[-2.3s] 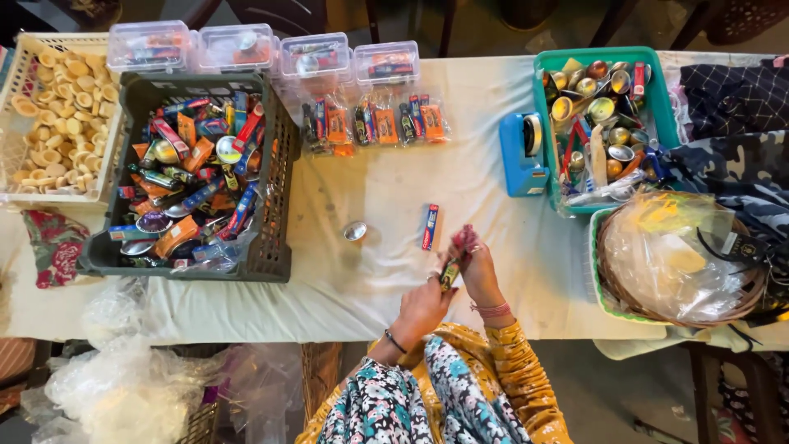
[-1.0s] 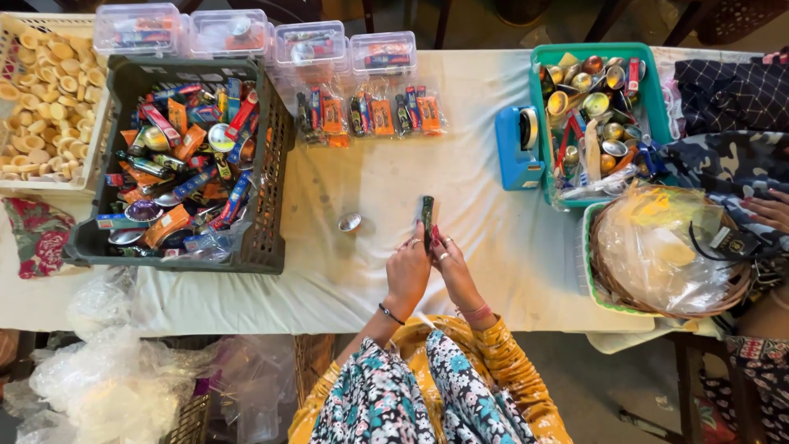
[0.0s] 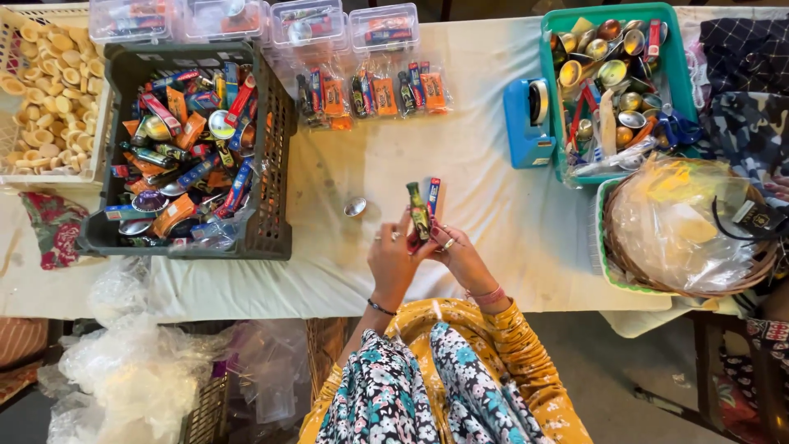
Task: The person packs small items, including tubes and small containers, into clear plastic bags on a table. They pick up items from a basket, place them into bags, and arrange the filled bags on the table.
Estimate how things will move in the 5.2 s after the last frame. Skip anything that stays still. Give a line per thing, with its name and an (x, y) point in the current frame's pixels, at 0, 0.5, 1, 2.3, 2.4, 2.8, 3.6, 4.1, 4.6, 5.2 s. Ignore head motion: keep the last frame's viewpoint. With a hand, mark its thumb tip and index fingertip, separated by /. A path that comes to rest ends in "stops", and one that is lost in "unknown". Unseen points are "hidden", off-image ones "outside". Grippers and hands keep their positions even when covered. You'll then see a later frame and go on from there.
small dark green bottle: (418, 211) (442, 239) (424, 237) (437, 264) (442, 275) (378, 232) stops
small red and blue box: (433, 199) (433, 199) (433, 199) (433, 199) (433, 199) (433, 199) (444, 207) (451, 212) (448, 224) (445, 215)
red patterned cloth: (430, 236) (456, 229) (432, 218) (448, 238) (450, 240) (470, 226) (483, 226) (483, 225) (440, 222) (437, 224)
left hand: (436, 243)/(408, 209) (434, 256)/(423, 244) (430, 244)/(423, 232) (439, 269)/(442, 283) (437, 266)/(446, 289) (393, 243)/(383, 240) (449, 225)/(431, 226) (459, 228)/(448, 231) (462, 249)/(444, 245) (452, 245)/(438, 241)
right hand: (438, 228)/(422, 225) (460, 214)/(450, 222) (432, 232)/(424, 217) (444, 229)/(446, 238) (449, 231)/(444, 234) (493, 214)/(478, 210) (497, 218)/(497, 211) (493, 215)/(491, 212) (468, 219)/(457, 226) (452, 228)/(448, 218)

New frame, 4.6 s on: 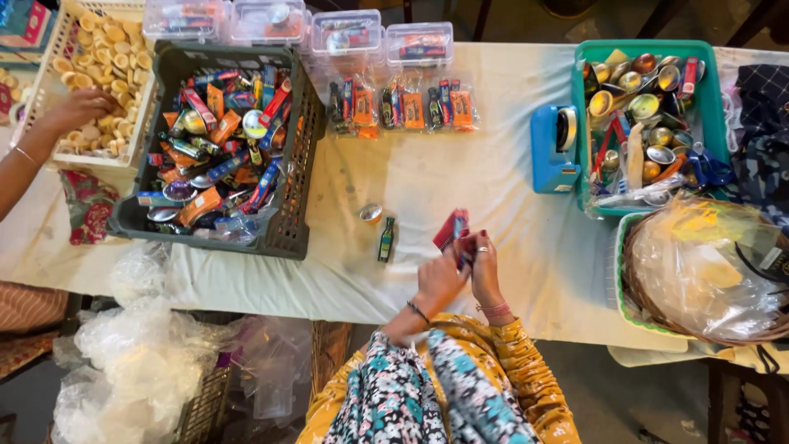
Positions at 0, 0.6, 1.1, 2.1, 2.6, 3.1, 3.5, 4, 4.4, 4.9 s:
small red and blue box: (459, 236) (458, 226) (457, 275) (468, 275) (445, 214) (464, 261) (456, 235) (476, 266) (450, 228) (475, 262)
red patterned cloth: (451, 234) (448, 236) (467, 239) (479, 246) (449, 252) (491, 230) (456, 236) (494, 240) (456, 262) (492, 237)
left hand: (471, 264)/(454, 258) (462, 259)/(448, 253) (463, 291)/(450, 282) (460, 281)/(467, 296) (449, 239)/(424, 220) (462, 274)/(459, 257) (468, 269)/(460, 240) (475, 276)/(466, 262) (463, 252)/(421, 205) (463, 277)/(462, 261)
right hand: (480, 234)/(468, 240) (463, 242)/(460, 232) (477, 237)/(460, 238) (494, 228)/(475, 230) (458, 240)/(451, 231) (503, 227)/(494, 235) (471, 235)/(462, 238) (509, 229)/(487, 228) (466, 238)/(455, 240) (504, 230)/(496, 236)

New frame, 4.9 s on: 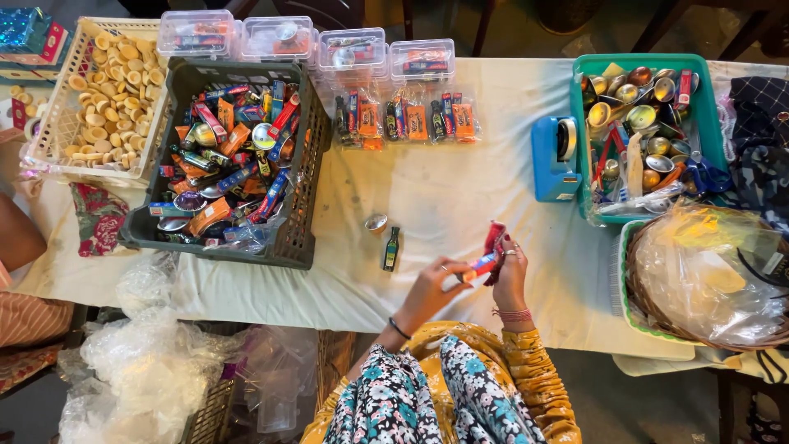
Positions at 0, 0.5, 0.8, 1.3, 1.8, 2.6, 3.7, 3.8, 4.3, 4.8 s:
small red and blue box: (482, 266) (472, 241) (475, 275) (461, 230) (468, 261) (456, 239) (466, 254) (472, 272) (474, 268) (442, 243)
red patterned cloth: (496, 245) (468, 252) (492, 257) (462, 264) (491, 264) (475, 258) (472, 257) (482, 250) (475, 254) (458, 281)
left hand: (468, 284)/(467, 268) (464, 274)/(461, 263) (469, 291)/(465, 279) (467, 264)/(425, 230) (453, 274)/(456, 255) (452, 258)/(443, 245) (464, 286)/(464, 278) (464, 294)/(465, 285) (477, 301)/(448, 240) (456, 282)/(431, 213)
right hand: (508, 239)/(500, 244) (479, 246)/(468, 243) (507, 240)/(490, 235) (467, 246)/(449, 239) (505, 240)/(488, 244) (487, 249)/(491, 234) (481, 245)/(480, 241) (494, 243)/(487, 236) (487, 238)/(468, 242) (452, 260)/(442, 258)

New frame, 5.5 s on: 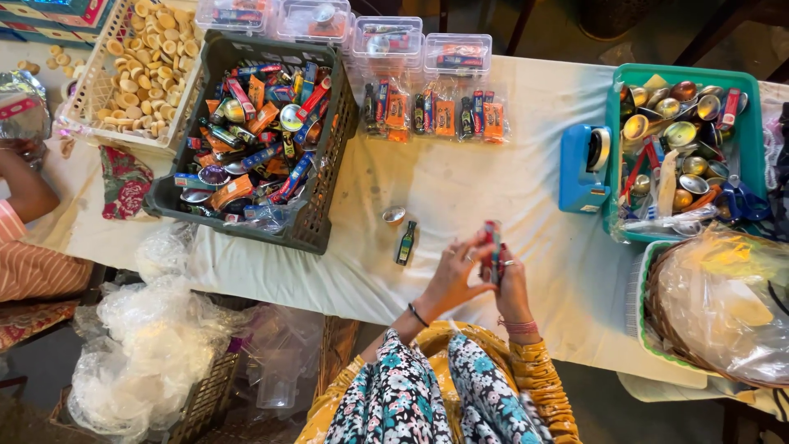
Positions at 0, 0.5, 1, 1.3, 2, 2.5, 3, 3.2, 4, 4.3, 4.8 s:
small red and blue box: (493, 252) (445, 243) (438, 240) (427, 239) (411, 242) stops
red patterned cloth: (492, 261) (507, 264) (523, 261) (516, 256) (531, 255) stops
small clear plastic bag: hidden hidden hidden hidden hidden hidden hidden hidden (724, 275) (718, 274) (708, 281)
left hand: (495, 291)/(493, 249) (468, 255)/(470, 246) (470, 267)/(471, 242) (456, 276)/(458, 257) (438, 275)/(441, 252) (435, 274)/(441, 255) (506, 273)/(514, 267) (561, 280)/(570, 272) (692, 262)/(667, 243) (683, 259)/(668, 254) (690, 261)/(677, 266)
right hand: (505, 245)/(489, 249) (521, 244)/(505, 246) (537, 250)/(528, 243) (543, 259)/(536, 252) (563, 314)/(564, 306) (577, 323)/(578, 318) (687, 313)/(711, 306) (704, 309)/(715, 308) (717, 302)/(726, 311) (718, 308)/(733, 306) (703, 303)/(733, 310)

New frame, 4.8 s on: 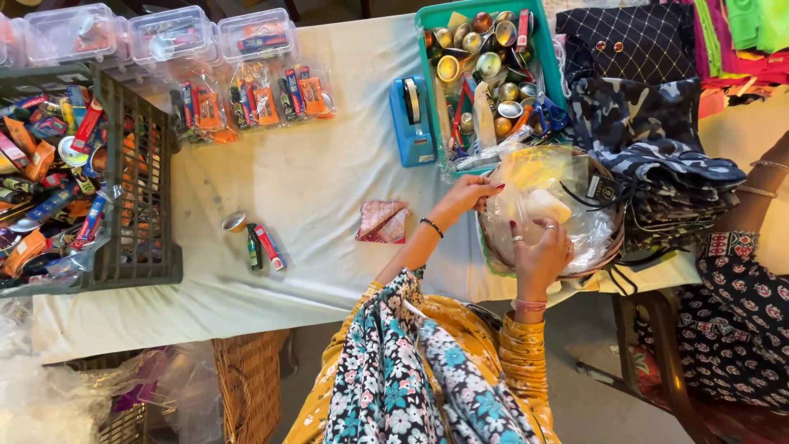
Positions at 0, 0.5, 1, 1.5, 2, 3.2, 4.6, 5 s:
small dark green bottle: (254, 247) (254, 247) (254, 247) (254, 247) (254, 247) (254, 247) (244, 245) (295, 228)
small red and blue box: (270, 247) (270, 247) (270, 247) (270, 247) (270, 247) (270, 247) (217, 243) (229, 242)
small clear plastic bag: (520, 200) (452, 184) (373, 214) (319, 261) (302, 244) (286, 255) (259, 265) (255, 251)
left hand: (502, 186)/(495, 193) (421, 185)/(433, 183) (357, 223)/(353, 214) (295, 276)/(299, 271) (276, 270)/(274, 263) (247, 260)/(271, 249) (257, 268)/(274, 259) (233, 235)/(257, 230)
right hand: (514, 223)/(538, 222) (531, 217)/(542, 219) (419, 246)/(444, 226) (344, 258)/(340, 249) (328, 256)/(329, 253) (312, 272)/(311, 266) (230, 269)/(226, 245) (286, 241)/(286, 218)

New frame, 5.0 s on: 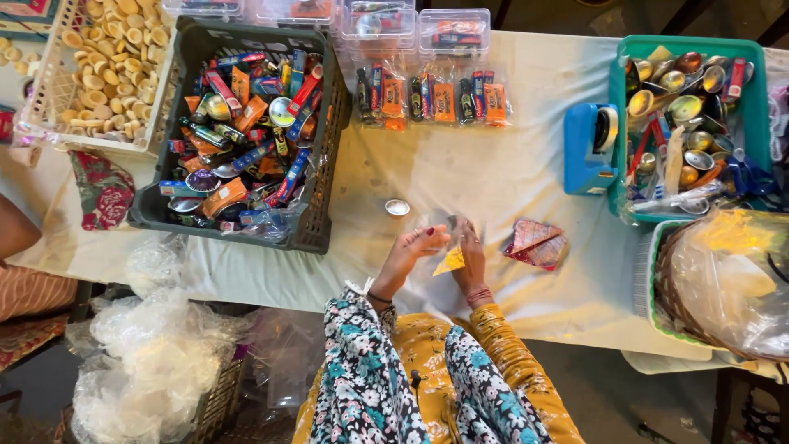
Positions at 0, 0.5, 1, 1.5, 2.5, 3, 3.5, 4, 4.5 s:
small dark green bottle: (455, 231) (515, 243) (507, 227) (479, 235) (441, 257) (457, 242) (451, 249) (441, 259) (423, 241)
small red and blue box: (438, 238) (479, 245) stops
small clear plastic bag: (441, 249) (439, 244) (458, 251) (467, 259) (455, 263) (464, 260) (462, 265) (456, 268) (439, 249)
left hand: (427, 230)/(443, 228) (433, 234)/(443, 229) (445, 245)/(453, 241) (452, 251)/(462, 246) (460, 261)/(466, 243) (451, 264)/(454, 255) (454, 265)/(455, 262) (456, 267)/(457, 262) (437, 246)/(435, 240)
right hand: (453, 243)/(460, 221) (516, 233)/(526, 231) (527, 230)/(526, 216) (493, 231)/(507, 205) (464, 240)/(460, 235) (486, 229)/(488, 226) (480, 234)/(483, 234) (482, 229)/(481, 230) (477, 252)/(486, 242)

